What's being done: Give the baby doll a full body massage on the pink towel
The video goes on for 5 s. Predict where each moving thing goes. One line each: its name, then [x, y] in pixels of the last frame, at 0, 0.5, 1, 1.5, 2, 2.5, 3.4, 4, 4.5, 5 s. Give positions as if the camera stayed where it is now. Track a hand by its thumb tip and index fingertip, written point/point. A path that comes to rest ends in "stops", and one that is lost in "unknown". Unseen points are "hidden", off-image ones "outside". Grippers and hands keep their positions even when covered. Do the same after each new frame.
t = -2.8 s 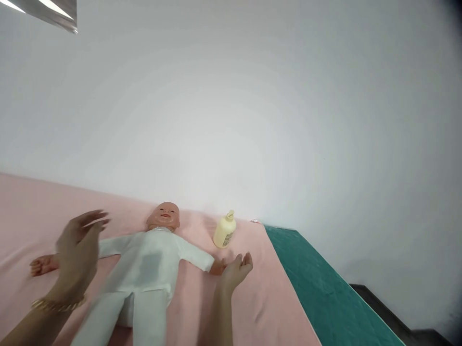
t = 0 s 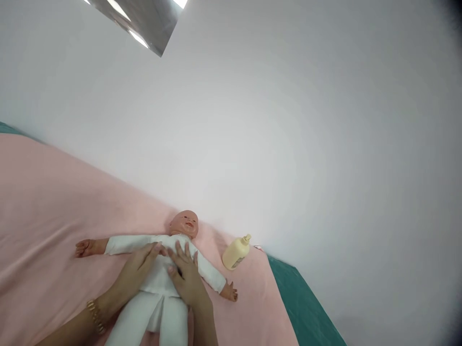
left hand: [161, 244]/[166, 254] [176, 294]/[187, 287] [170, 259]/[177, 246] [153, 261]/[164, 247] [156, 256]/[167, 243] [171, 288]/[186, 269] [161, 255]/[168, 241] [150, 259]/[163, 243] [156, 253]/[164, 241] [177, 293]/[181, 292]
right hand: [167, 267]/[167, 249] [198, 254]/[197, 243] [203, 252]/[202, 241] [174, 293]/[163, 286] [179, 265]/[176, 250] [196, 259]/[196, 248] [196, 259]/[195, 248] [160, 305]/[147, 293] [188, 259]/[186, 246] [195, 260]/[194, 248]

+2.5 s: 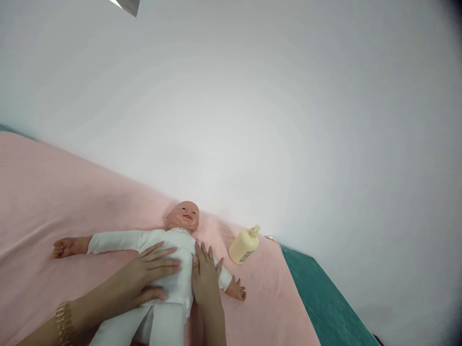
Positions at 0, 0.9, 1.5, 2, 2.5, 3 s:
left hand: [164, 290]/[182, 268] [155, 252]/[164, 236] [145, 255]/[160, 238] [149, 249]/[160, 236] [168, 299]/[175, 296] [162, 254]/[172, 237]
right hand: [196, 256]/[196, 242] [195, 256]/[196, 243] [142, 318]/[126, 302] [184, 257]/[183, 241] [194, 257]/[195, 243] [193, 256]/[194, 243]

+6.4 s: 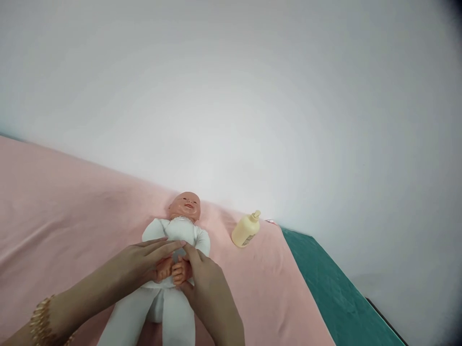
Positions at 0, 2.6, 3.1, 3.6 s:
left hand: [161, 265]/[181, 247] [154, 262]/[158, 273] [95, 221]/[97, 216] [63, 246]/[60, 246]
right hand: [186, 281]/[178, 246] [184, 273]/[174, 254] [245, 266]/[244, 244] [247, 282]/[241, 269]

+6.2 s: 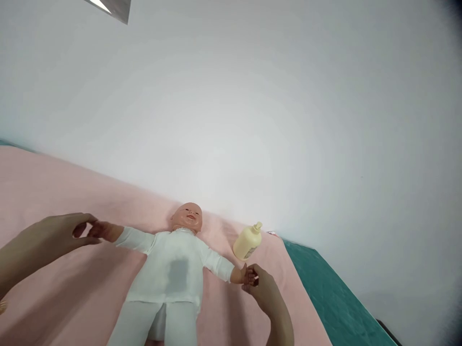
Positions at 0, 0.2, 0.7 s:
left hand: [99, 233]/[87, 236] [126, 235]/[125, 229] [159, 272]/[163, 287]
right hand: [249, 288]/[246, 279] [240, 276]/[238, 266] [191, 290]/[183, 282]

